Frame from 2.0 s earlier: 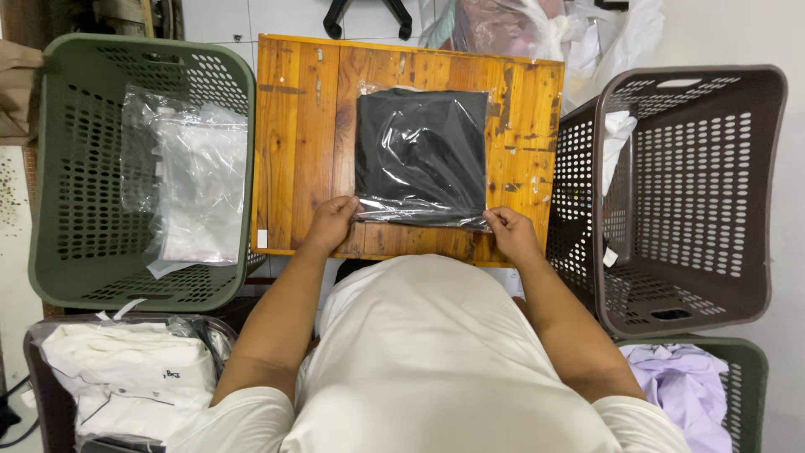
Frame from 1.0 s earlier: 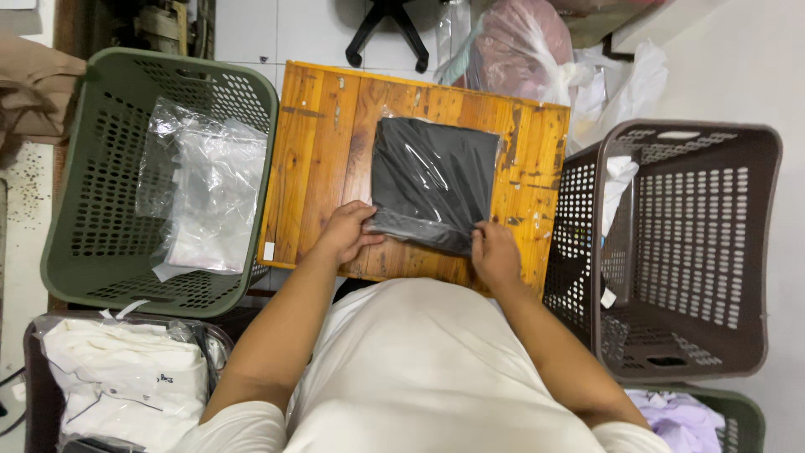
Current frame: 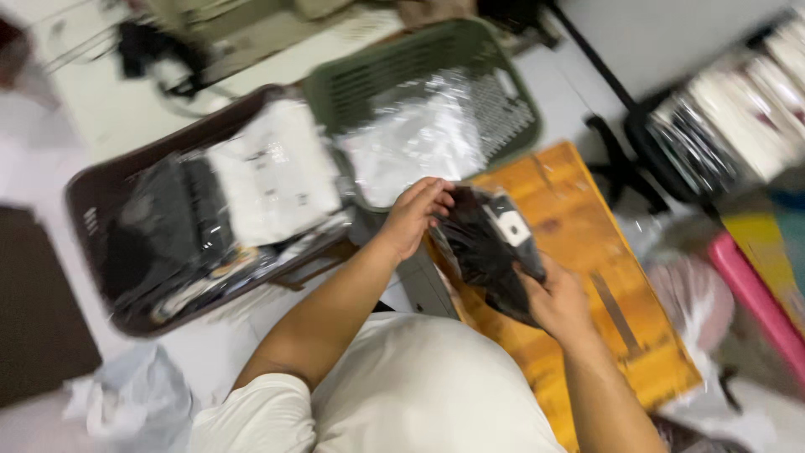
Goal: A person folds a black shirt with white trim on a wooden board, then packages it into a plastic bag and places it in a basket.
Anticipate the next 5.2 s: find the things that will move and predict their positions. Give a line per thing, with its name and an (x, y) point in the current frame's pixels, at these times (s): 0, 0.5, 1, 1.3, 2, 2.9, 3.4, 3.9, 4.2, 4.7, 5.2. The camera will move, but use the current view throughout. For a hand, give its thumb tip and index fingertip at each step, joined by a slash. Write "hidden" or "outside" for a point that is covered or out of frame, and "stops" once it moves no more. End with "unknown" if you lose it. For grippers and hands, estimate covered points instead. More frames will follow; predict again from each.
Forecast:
black shirt with white trim in clear plastic bag: (488, 252) (283, 123) (216, 139) (254, 156) (215, 159) (220, 157) (224, 155) (202, 185) hidden hidden hidden
left hand: (439, 184)/(446, 188) (249, 185)/(279, 192) (256, 188)/(258, 192) (265, 214)/(255, 212) (227, 196)/(210, 181) (255, 167)/(232, 146) (256, 168)/(237, 149) (385, 214)/(392, 200) (418, 287)/(424, 277) (525, 367)/(544, 360) (537, 365)/(549, 369)
right hand: (518, 274)/(519, 260) (347, 135)/(355, 133) (269, 147)/(276, 154) (341, 132)/(369, 150) (296, 149)/(303, 124) (259, 177)/(266, 143) (282, 171)/(283, 147) (490, 300)/(497, 294) (558, 389)/(560, 383) outside outside

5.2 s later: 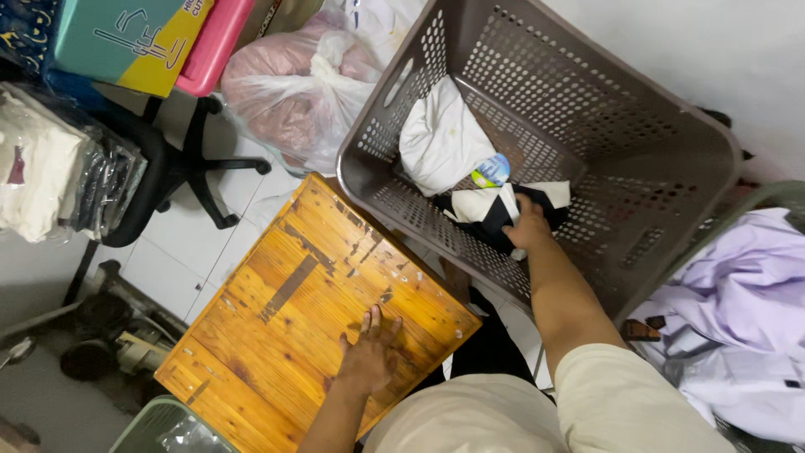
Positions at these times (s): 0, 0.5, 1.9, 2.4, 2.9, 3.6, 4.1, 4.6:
black and cream color-block shirt: (501, 211) (496, 210) (473, 256) (326, 368) (269, 414) (275, 390) (282, 397) (303, 381)
left hand: (392, 359)/(397, 319) (385, 359)/(398, 318) (429, 352)/(403, 308) (235, 409)/(261, 375) outside/(177, 440) outside outside outside
right hand: (504, 228)/(517, 197) (510, 223)/(508, 177) (487, 203)/(475, 187) (266, 337)/(270, 307) (268, 420)/(245, 359) (413, 308)/(409, 272) (385, 332)/(381, 327) (373, 363)/(363, 343)

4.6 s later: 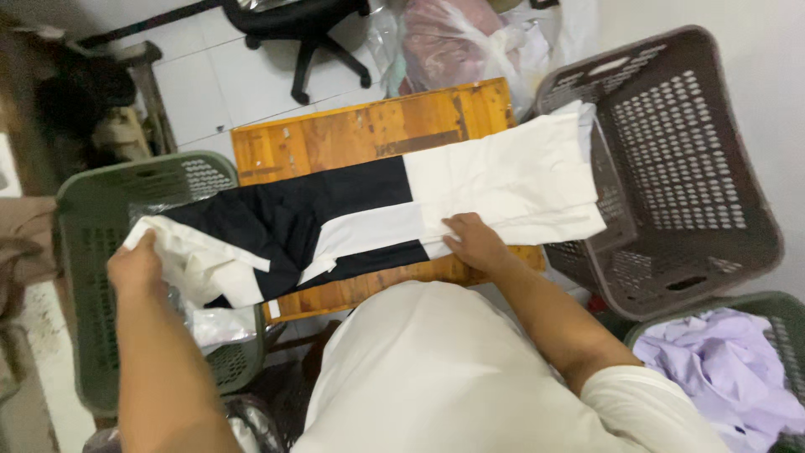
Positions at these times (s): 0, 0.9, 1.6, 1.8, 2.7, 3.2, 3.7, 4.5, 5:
black and cream color-block shirt: (384, 211) (396, 216) (406, 211) (387, 219) (388, 214) (391, 211) (388, 215) (365, 194) (363, 164)
left hand: (155, 231)/(155, 236) (215, 246)/(212, 247) (376, 253)/(360, 222) (342, 258)/(326, 231) (358, 196)/(359, 192) (347, 192)/(348, 183) (249, 230)/(257, 227) (219, 149)/(222, 138) (238, 156)/(221, 123)
right hand: (448, 239)/(447, 220) (504, 233)/(500, 204) (515, 243)/(514, 213) (492, 253)/(486, 224) (505, 172)/(501, 169) (510, 155)/(506, 154) (517, 204)/(526, 197) (481, 139)/(486, 135) (466, 148)/(460, 118)

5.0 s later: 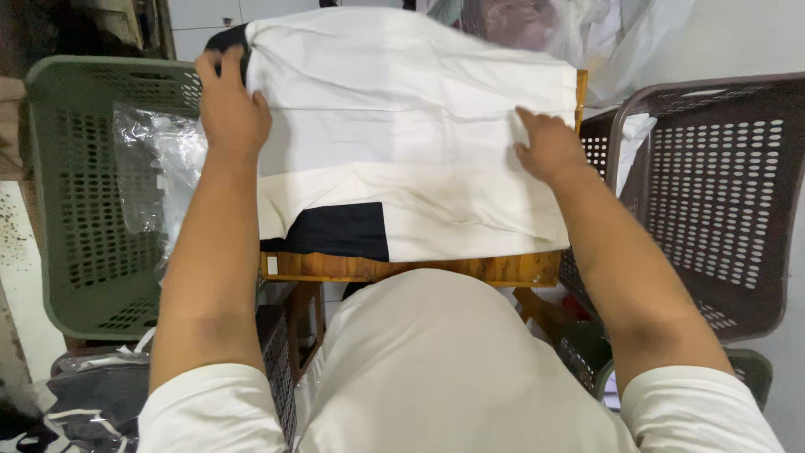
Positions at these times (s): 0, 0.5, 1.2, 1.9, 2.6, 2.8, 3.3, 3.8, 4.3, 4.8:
black and cream color-block shirt: (400, 141) (399, 153) (402, 158) (409, 165) stops
left hand: (254, 100)/(238, 54) (327, 221)/(322, 215) (321, 253)/(304, 222) (308, 262)/(309, 251) (250, 221)/(253, 213) (253, 236)/(254, 229) (286, 261)/(276, 233) (355, 217)/(356, 207) (356, 212)/(355, 192) (325, 246)/(329, 236)
right hand: (518, 147)/(519, 110) (505, 222)/(516, 194) (548, 241)/(546, 233) (558, 270)/(557, 270) (569, 233)/(565, 223) (574, 242)/(567, 233) (557, 261)/(574, 260) (556, 249)/(575, 249) (563, 245)/(590, 239) (576, 240)/(582, 239)

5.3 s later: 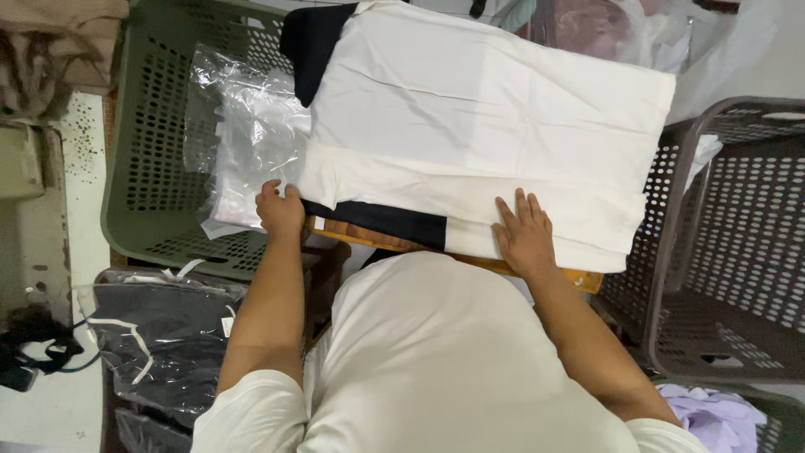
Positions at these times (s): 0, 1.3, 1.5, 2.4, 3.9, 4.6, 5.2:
black and cream color-block shirt: (472, 145) (451, 143) (449, 134) (474, 148) (488, 140) (487, 158) (488, 160)
left hand: (291, 187)/(283, 184) (272, 185)/(274, 186) (267, 164)/(243, 158) (399, 219)/(401, 187) (457, 32)/(458, 22) (451, 105)/(451, 92) (450, 75)/(450, 67)
right hand: (498, 225)/(500, 202) (476, 230)/(488, 201) (478, 227)/(491, 197) (528, 252)/(540, 220) (595, 70)/(597, 48) (583, 122)/(584, 119) (589, 100)/(603, 91)

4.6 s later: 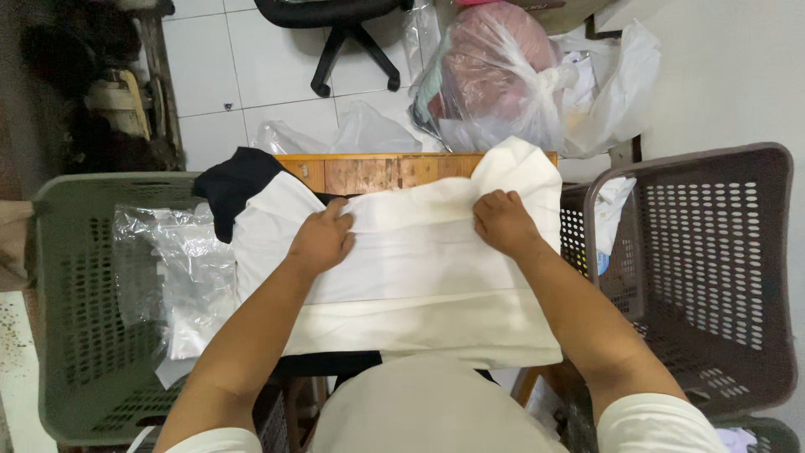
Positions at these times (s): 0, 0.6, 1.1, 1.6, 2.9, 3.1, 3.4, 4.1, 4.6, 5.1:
black and cream color-block shirt: (396, 271) (397, 274) (389, 295) (372, 303) (389, 278) (390, 278) (387, 292) (387, 289) (384, 296) (389, 297)
left hand: (350, 231)/(348, 217) (340, 207)/(340, 198) (329, 256)/(326, 240) (298, 296)/(303, 282) (233, 199)/(225, 209) (248, 219)/(248, 216) (247, 255)/(250, 242) (254, 302)/(256, 290) (257, 316)/(255, 303) (273, 343)/(276, 324)
right hand: (477, 218)/(479, 212) (475, 200)/(484, 190) (522, 248)/(518, 235) (541, 305)/(529, 289) (589, 191)/(582, 187) (575, 192)/(565, 175) (582, 216)/(577, 207) (562, 283)/(559, 275) (559, 297)/(555, 289) (560, 314)/(557, 305)

